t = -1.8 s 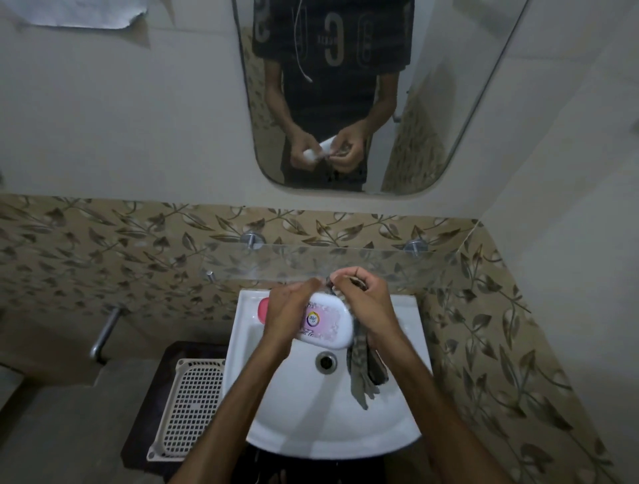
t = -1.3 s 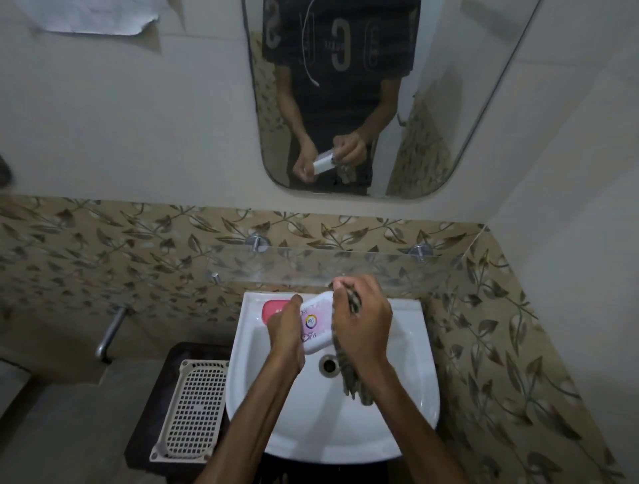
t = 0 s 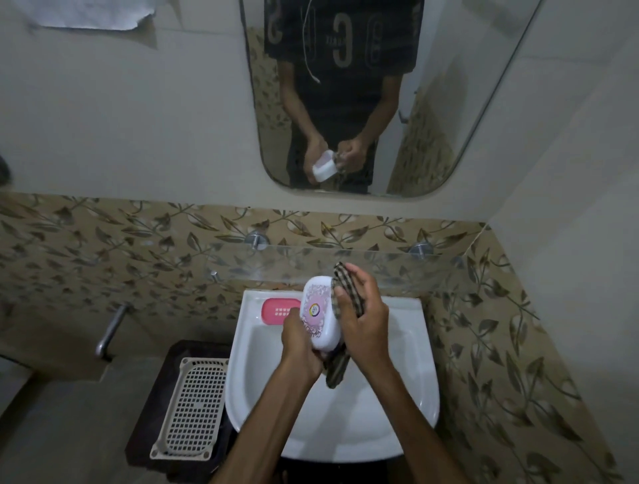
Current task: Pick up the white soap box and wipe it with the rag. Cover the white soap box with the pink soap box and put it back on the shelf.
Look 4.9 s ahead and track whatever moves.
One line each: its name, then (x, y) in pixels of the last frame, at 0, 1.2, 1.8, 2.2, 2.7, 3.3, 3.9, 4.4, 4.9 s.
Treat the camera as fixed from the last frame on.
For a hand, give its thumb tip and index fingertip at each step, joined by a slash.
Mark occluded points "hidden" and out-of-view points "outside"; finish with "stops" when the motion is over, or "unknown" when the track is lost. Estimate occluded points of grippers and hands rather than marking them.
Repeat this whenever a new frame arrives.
white soap box: (319, 312) (313, 314) (324, 303) (326, 304) (327, 301) (339, 335) (324, 350) (306, 369) (292, 384)
checkered rag: (344, 314) (335, 335) (350, 339) (355, 312) (340, 337) (351, 355) (348, 357) (383, 358) (383, 314)
left hand: (304, 307)/(323, 304) (305, 297)/(326, 297) (315, 285)/(330, 289) (325, 284)/(337, 281) (341, 328)/(355, 307) (341, 359)/(348, 349) (321, 330)/(334, 332) (312, 364)/(322, 356) (297, 375)/(303, 369)
right hand: (340, 288)/(346, 266) (329, 317)/(326, 296) (358, 294)/(355, 278) (346, 286)/(352, 274) (320, 313)/(325, 298) (331, 318)/(339, 316) (340, 346)/(342, 334) (393, 334)/(395, 330) (415, 294)/(419, 298)

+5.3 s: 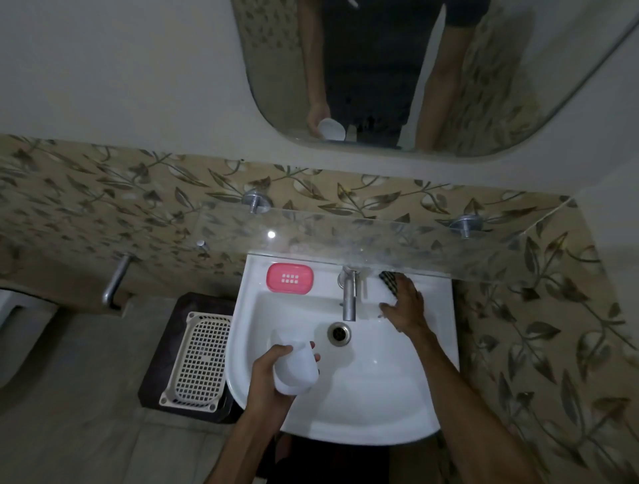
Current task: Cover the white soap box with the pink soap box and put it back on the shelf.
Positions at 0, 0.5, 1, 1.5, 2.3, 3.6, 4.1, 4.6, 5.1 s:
white soap box: (296, 367) (281, 352) (253, 328) (247, 325) (280, 320) hidden hidden hidden hidden
pink perforated soap box: (290, 278) (290, 278) (290, 278) (281, 283) (298, 319) (311, 346) (308, 378) (356, 274) (365, 238)
checkered rag: (390, 283) (403, 303) stops
left hand: (296, 351)/(308, 346) (271, 330)/(286, 331) (236, 310)/(262, 310) (237, 305)/(257, 306) (284, 291)/(303, 303) (281, 293)/(301, 322) (307, 306)/(331, 330) (319, 303)/(314, 274) (336, 249)/(331, 231)
right hand: (385, 305)/(399, 275) (392, 312)/(395, 303) (290, 297)/(289, 258) (267, 284)/(282, 284) (279, 324)/(301, 312) (328, 367)/(326, 330) (332, 369)/(333, 346) (363, 291)/(388, 282) (369, 252)/(392, 257)

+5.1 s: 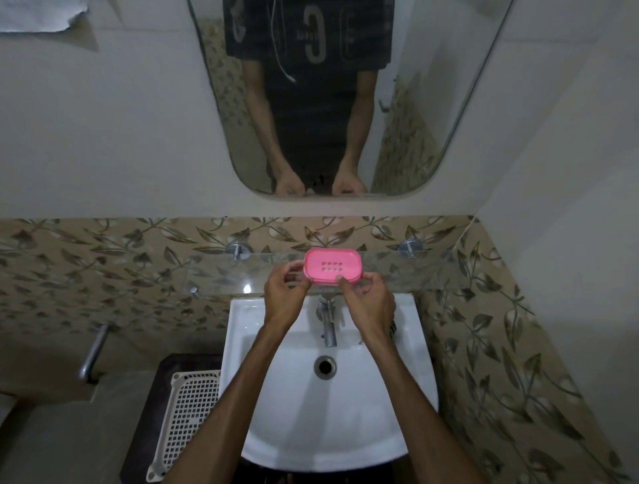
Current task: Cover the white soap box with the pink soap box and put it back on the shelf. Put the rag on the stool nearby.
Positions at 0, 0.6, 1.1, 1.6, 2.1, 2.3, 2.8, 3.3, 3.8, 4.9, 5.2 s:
checkered rag: (391, 324) (391, 324) (391, 324) (391, 324) (391, 324) (391, 324) (376, 320) (366, 359) (334, 355) (296, 397) (239, 390)
left hand: (311, 277)/(305, 264) (309, 275)/(303, 261) (310, 274)/(303, 261) (282, 308)/(292, 315) (307, 352)/(308, 344) (315, 363)/(322, 352) (319, 390)/(326, 380) (333, 329)/(336, 338) (338, 314)/(338, 314) (252, 372)/(253, 382) (199, 409)/(204, 411)
right hand: (338, 276)/(356, 277) (365, 271)/(360, 254) (361, 270)/(360, 252) (383, 313)/(375, 318) (378, 333)/(376, 357) (382, 339)/(381, 344) (382, 321)/(392, 319) (373, 334)/(365, 330) (342, 386)/(329, 369) (320, 379)/(319, 379) (267, 354)/(270, 360)

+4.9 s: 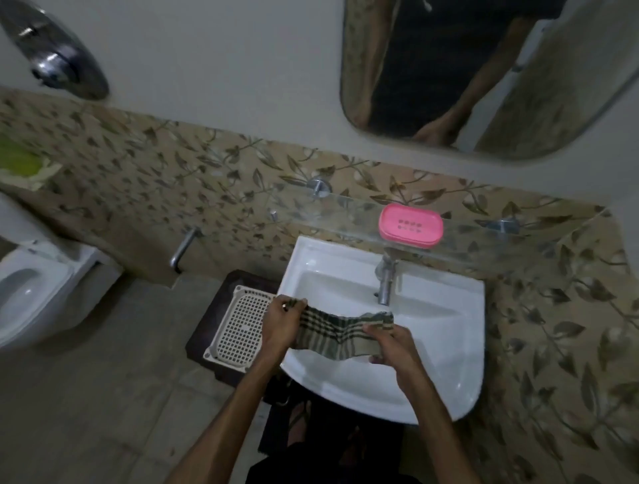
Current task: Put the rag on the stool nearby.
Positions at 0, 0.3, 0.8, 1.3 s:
checkered rag: (339, 333) (266, 305) (197, 305) (204, 308)
left hand: (305, 299)/(303, 309) (254, 316)/(257, 319) (211, 352)/(216, 353) (223, 351)/(214, 351)
right hand: (364, 327)/(363, 327) (321, 290)/(322, 295) (239, 292)/(245, 297) (245, 293)/(251, 290)

